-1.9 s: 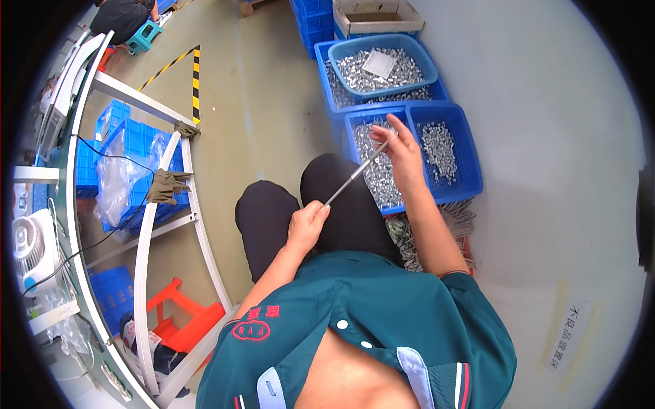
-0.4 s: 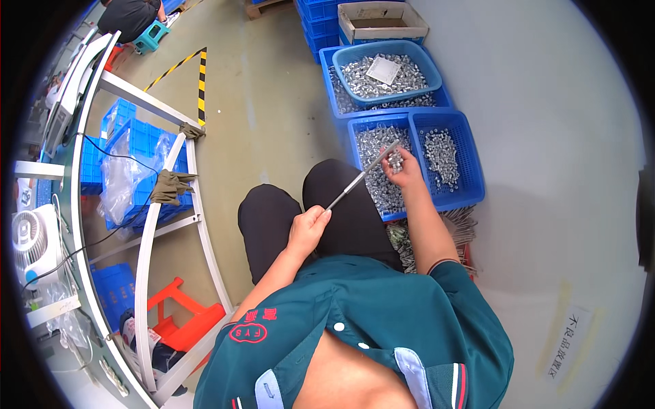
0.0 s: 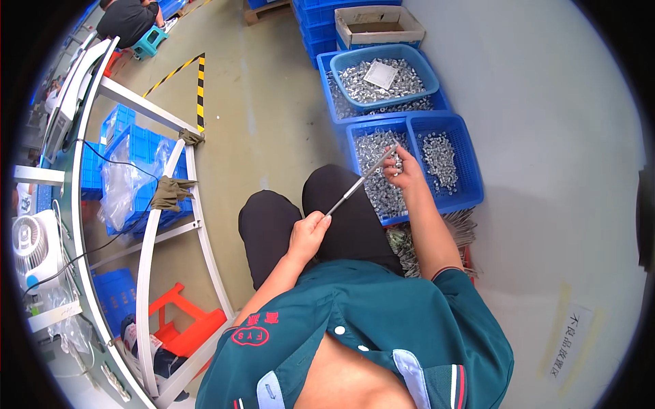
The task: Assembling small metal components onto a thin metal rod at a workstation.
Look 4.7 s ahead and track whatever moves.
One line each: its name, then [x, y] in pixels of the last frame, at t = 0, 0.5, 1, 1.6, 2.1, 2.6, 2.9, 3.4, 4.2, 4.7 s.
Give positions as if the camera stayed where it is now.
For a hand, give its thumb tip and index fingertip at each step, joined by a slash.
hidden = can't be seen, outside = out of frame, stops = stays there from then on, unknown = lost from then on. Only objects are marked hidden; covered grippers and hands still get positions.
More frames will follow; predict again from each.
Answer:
handful of small metal nuts: [395, 163] [402, 156] [400, 154] [397, 154] [396, 161] [401, 167] [405, 163] stops

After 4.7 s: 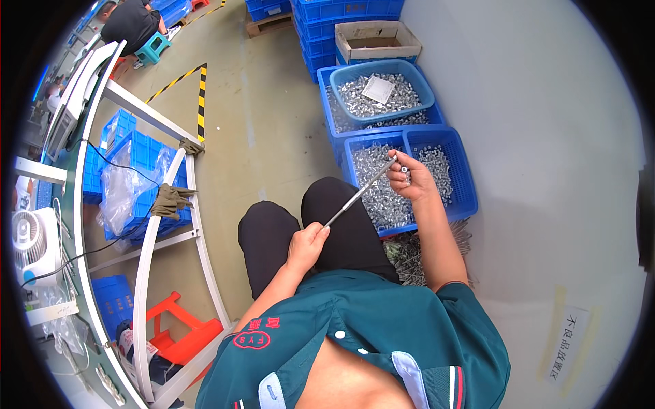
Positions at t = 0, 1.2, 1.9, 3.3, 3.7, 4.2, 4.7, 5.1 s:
handful of small metal nuts: [404, 172] [403, 175] [403, 171] [400, 174] [398, 176] [385, 186] [378, 197] [387, 197]
right hand: [400, 154]/[391, 154] [402, 153]/[396, 156] [396, 153]/[394, 158] [400, 152]/[388, 150] [391, 155]/[383, 152] [374, 166]/[370, 168] [366, 180]/[356, 183] [386, 176]/[378, 177]

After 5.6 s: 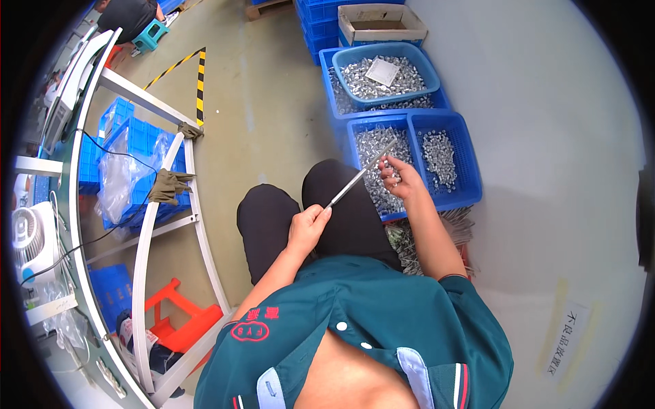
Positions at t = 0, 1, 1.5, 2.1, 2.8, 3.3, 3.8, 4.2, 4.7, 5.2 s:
handful of small metal nuts: [393, 175] [409, 158] [397, 168] [407, 161] [404, 156] [393, 170] [392, 167] [399, 160] [406, 151] [408, 153]
right hand: [389, 157]/[383, 159] [402, 140]/[397, 143] [391, 152]/[377, 151] [402, 141]/[392, 141] [399, 134]/[391, 141] [387, 155]/[377, 157] [389, 155]/[384, 156] [397, 146]/[394, 143] [402, 136]/[401, 130] [400, 136]/[400, 133]

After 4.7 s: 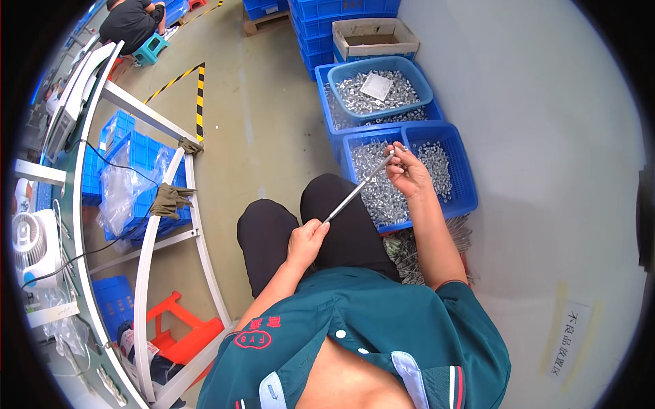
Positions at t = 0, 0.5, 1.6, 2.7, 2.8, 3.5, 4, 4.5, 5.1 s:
handful of small metal nuts: [401, 164] [403, 165] [397, 163] [402, 171] [402, 171] [394, 184] [402, 169] [385, 186] [402, 167]
right hand: [397, 149]/[396, 143] [395, 149]/[395, 146] [402, 141]/[386, 148] [393, 155]/[387, 158] [394, 155]/[388, 157] [389, 169]/[381, 171] [401, 147]/[392, 146] [375, 172]/[366, 172] [401, 150]/[393, 152]

